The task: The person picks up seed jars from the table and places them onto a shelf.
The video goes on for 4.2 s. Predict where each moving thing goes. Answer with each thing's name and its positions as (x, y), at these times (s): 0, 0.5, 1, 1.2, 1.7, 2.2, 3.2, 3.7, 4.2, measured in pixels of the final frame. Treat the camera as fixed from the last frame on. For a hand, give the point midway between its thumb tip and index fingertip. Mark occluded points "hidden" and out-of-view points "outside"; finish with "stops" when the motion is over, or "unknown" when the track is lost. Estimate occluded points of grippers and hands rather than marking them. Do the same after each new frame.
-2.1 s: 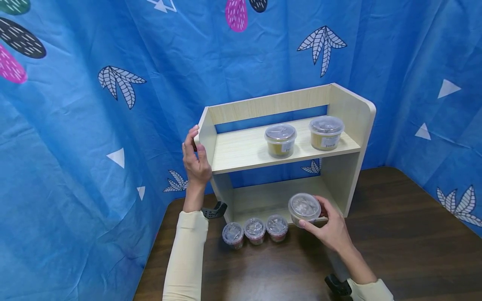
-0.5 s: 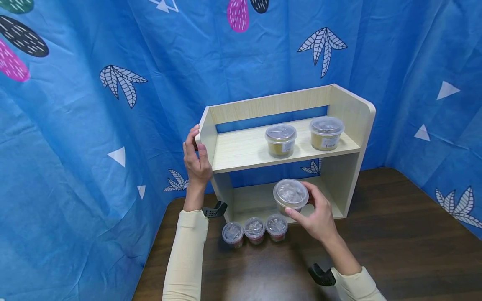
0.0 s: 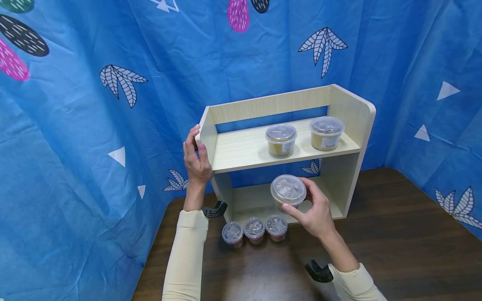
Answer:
large clear tub of yellow seeds: (288, 193) (282, 188) (277, 183) (274, 180) (269, 173) (264, 166) (251, 159) (245, 156) (242, 153)
right hand: (291, 194) (285, 188) (279, 183) (277, 181) (271, 174) (266, 167) (253, 160) (247, 156) (245, 152)

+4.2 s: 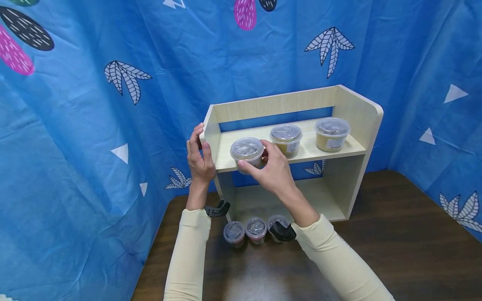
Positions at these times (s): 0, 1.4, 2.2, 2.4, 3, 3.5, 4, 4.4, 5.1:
large clear tub of yellow seeds: (247, 153) (241, 148) (238, 146) stops
right hand: (249, 152) (243, 146) (241, 143) (240, 143) (239, 143) (245, 145) (250, 152) (256, 156) (263, 164)

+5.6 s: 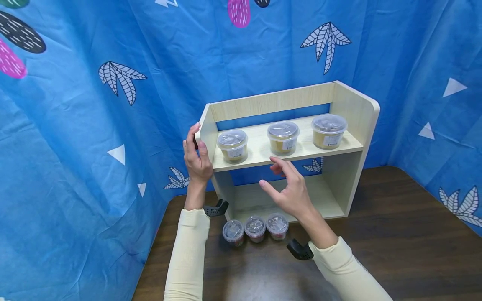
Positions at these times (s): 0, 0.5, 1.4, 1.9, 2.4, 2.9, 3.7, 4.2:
right hand: (266, 171) (272, 176) (280, 186) (283, 192) (282, 197) (282, 203) (282, 211) (280, 217)

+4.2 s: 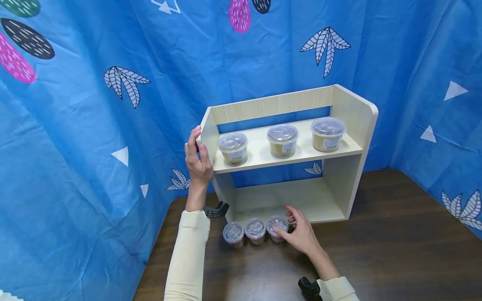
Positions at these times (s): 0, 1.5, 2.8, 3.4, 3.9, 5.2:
small clear jar with red label: (278, 228) (278, 228) (279, 227) (283, 221) (288, 216) (301, 209)
right hand: (280, 219) (279, 229) (281, 229) (285, 224) (291, 219) (305, 211)

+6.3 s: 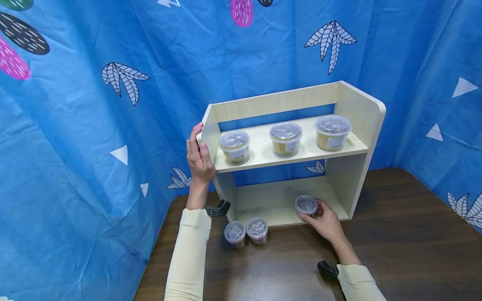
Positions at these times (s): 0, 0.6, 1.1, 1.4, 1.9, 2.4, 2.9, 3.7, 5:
right hand: (310, 209) (311, 208) (312, 208) (315, 209) (312, 224) (303, 229) (293, 232) (282, 230) (266, 230)

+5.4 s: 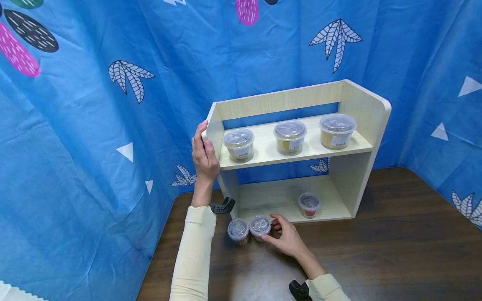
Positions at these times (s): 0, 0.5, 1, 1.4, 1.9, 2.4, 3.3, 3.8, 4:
small clear jar with red label: (261, 227) (261, 228) (260, 228) (260, 228) (260, 228) (263, 225) (272, 215) (278, 210) (279, 208)
right hand: (266, 228) (263, 230) (262, 230) (260, 231) (260, 231) (263, 229) (273, 219) (279, 214) (280, 213)

